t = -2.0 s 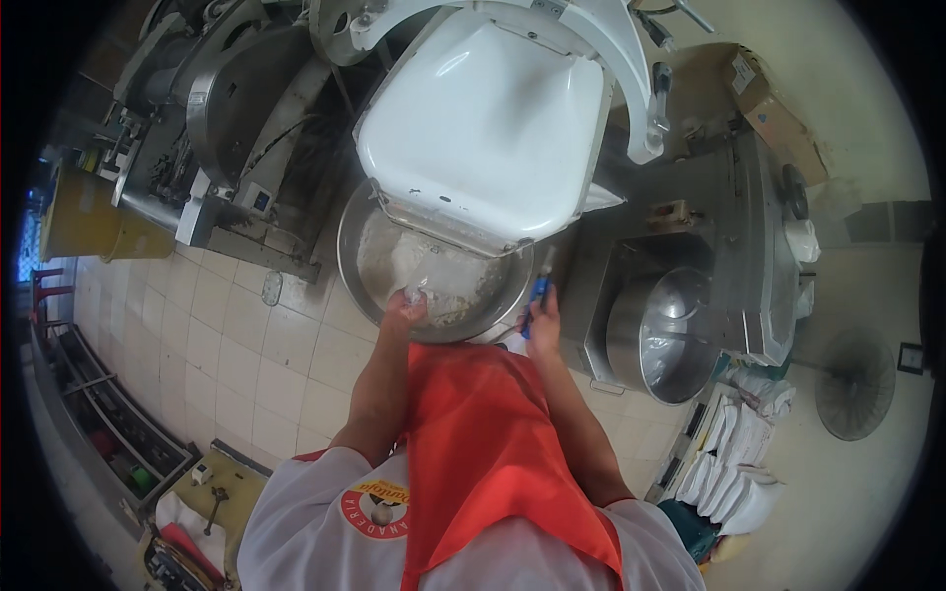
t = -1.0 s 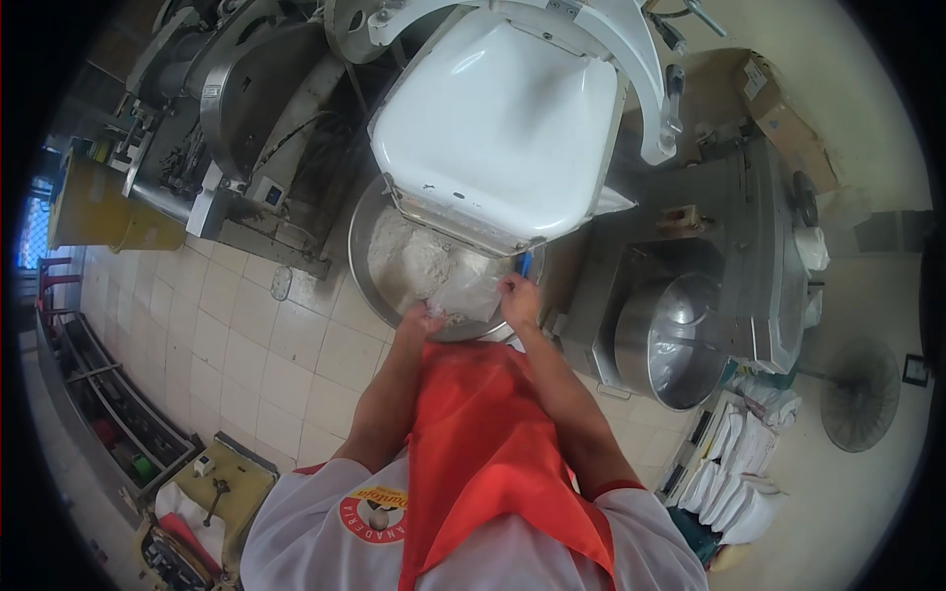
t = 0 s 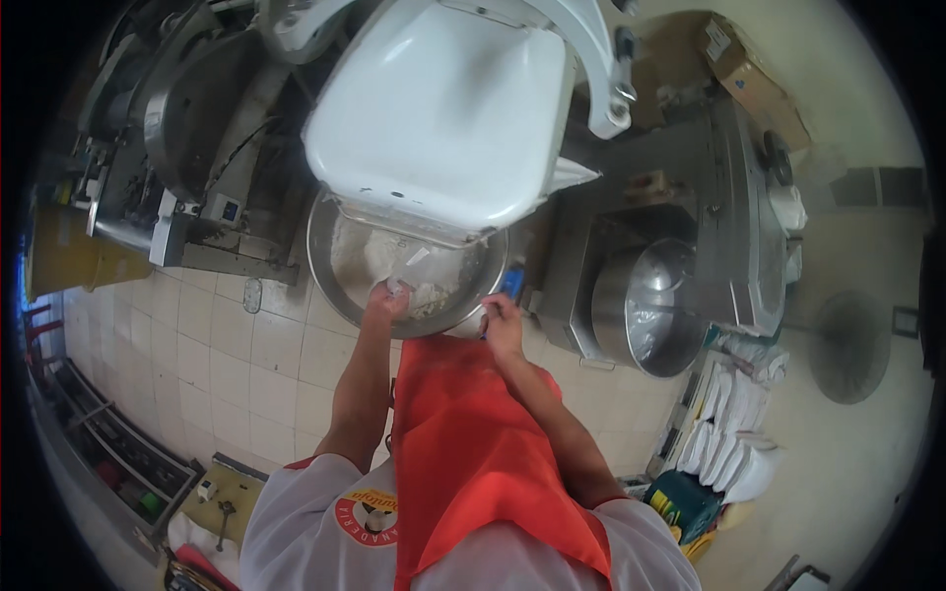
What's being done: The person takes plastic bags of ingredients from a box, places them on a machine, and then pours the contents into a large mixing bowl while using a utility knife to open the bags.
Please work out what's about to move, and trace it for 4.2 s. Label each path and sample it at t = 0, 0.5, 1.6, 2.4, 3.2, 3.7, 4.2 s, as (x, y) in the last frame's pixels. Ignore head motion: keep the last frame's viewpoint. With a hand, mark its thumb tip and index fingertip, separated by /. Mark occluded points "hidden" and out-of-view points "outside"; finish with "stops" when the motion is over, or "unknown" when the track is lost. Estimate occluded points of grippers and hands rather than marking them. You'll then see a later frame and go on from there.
blue utility knife: (511, 282) (544, 286) (649, 436) (643, 369) (410, 313) (428, 324) (462, 298)
clear plastic ingredient bag: (424, 269) (407, 262) hidden hidden hidden hidden hidden
clear plastic ingredient bag: (785, 205) (785, 205) (784, 201) (606, 278) (377, 280) (400, 269) (390, 268)
left hand: (392, 275)/(395, 274) (389, 282)/(395, 279) (778, 223)/(777, 218) (609, 238)/(613, 242) (348, 252)/(365, 252) (365, 237)/(374, 232) (358, 245)/(359, 246)
right hand: (491, 304)/(486, 302) (527, 311)/(525, 313) (635, 433)/(639, 431) (640, 385)/(655, 361) (434, 325)/(422, 300) (446, 334)/(429, 311) (472, 317)/(465, 288)

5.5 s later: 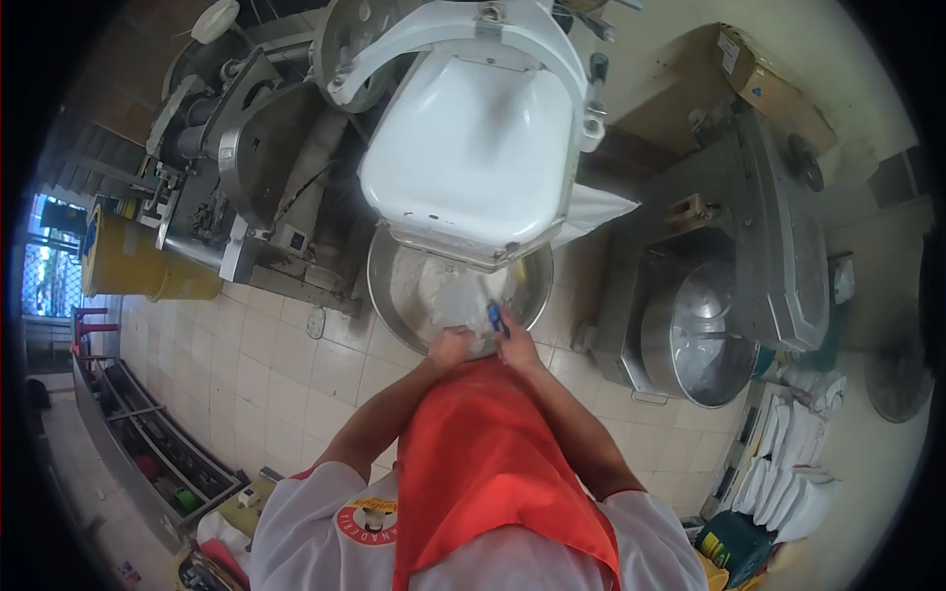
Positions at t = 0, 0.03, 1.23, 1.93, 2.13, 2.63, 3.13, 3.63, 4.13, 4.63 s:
blue utility knife: (495, 316) (505, 310) (466, 338) (499, 322) (510, 310) (522, 312) (498, 317) (509, 284) (516, 280) (488, 320)
left hand: (465, 345)/(466, 342) (466, 343)/(467, 341) (444, 327)/(445, 323) (433, 311)/(438, 307) (431, 313)/(438, 309) (423, 309)/(430, 306) (436, 318)/(444, 315) (438, 320)/(443, 314) (435, 319)/(442, 319) (428, 322)/(434, 320)
right hand: (511, 326)/(522, 296) (512, 325)/(524, 296) (486, 347)/(487, 318) (513, 333)/(528, 305) (514, 335)/(529, 304) (515, 336)/(528, 306) (509, 334)/(515, 309) (489, 299)/(494, 296) (504, 294)/(502, 289) (494, 341)/(489, 338)

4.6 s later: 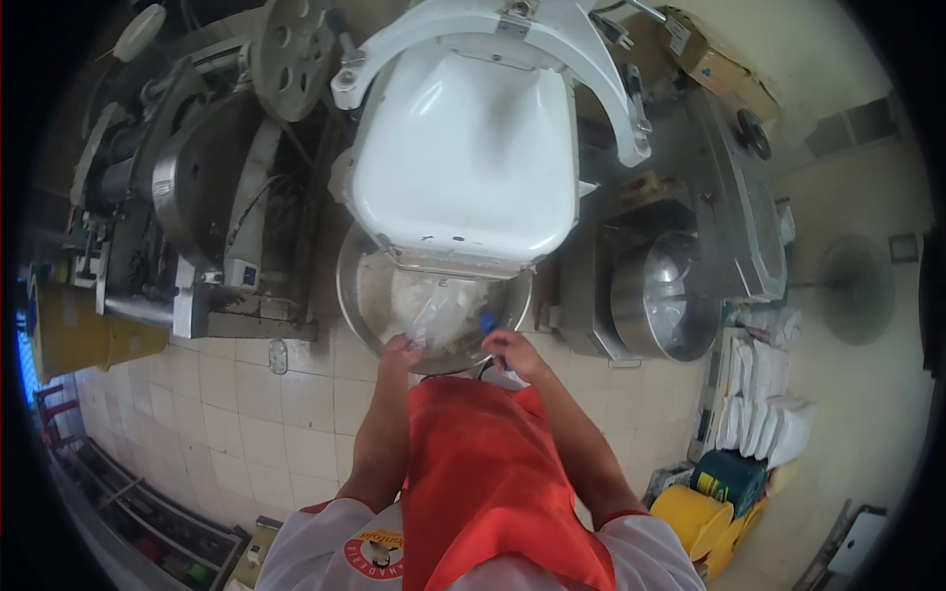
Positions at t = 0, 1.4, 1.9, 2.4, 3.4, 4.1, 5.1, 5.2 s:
blue utility knife: (486, 325) (660, 460) (683, 469) (713, 424) (746, 412) (775, 347) (799, 268) (798, 264)
clear plastic ingredient bag: (436, 315) (653, 333) hidden hidden hidden hidden hidden hidden
bunch of empty plastic bags: (667, 313) (667, 313) (652, 338) (660, 358) (664, 340) (740, 285) (804, 234) (796, 243)
left hand: (408, 331)/(413, 328) (665, 328)/(670, 296) (630, 349)/(626, 330) (660, 348)/(671, 330) (663, 332)/(653, 327) (739, 271)/(731, 270) (808, 234)/(807, 233) (798, 240)/(796, 240)
right hand: (495, 346)/(490, 343) (649, 470)/(650, 465) (678, 477)/(677, 473) (709, 437)/(707, 432) (742, 424)/(741, 418) (774, 355)/(772, 350) (797, 261)/(796, 266) (795, 255)/(794, 260)

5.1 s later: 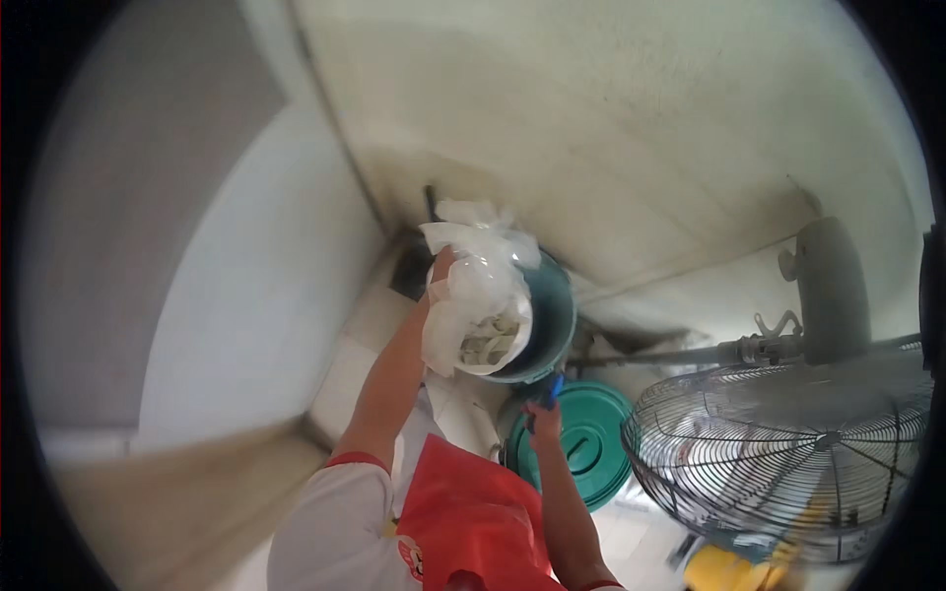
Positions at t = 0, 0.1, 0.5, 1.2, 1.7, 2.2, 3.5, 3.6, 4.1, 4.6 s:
blue utility knife: (553, 390) (546, 361) (539, 377) (512, 414) (492, 557) outside hidden hidden hidden hidden
bunch of empty plastic bags: (476, 273) (497, 271) (476, 323) (486, 306) hidden hidden hidden hidden hidden hidden
left hand: (479, 267)/(479, 256) (490, 278)/(487, 272) (483, 343)/(483, 344) (485, 329)/(491, 314) (477, 427)/(479, 417) (633, 543)/(638, 539) outside outside outside outside
right hand: (529, 404)/(541, 397) (517, 372)/(527, 369) (515, 377)/(526, 375) (484, 410)/(489, 416) (482, 557)/(476, 547) outside outside outside outside outside

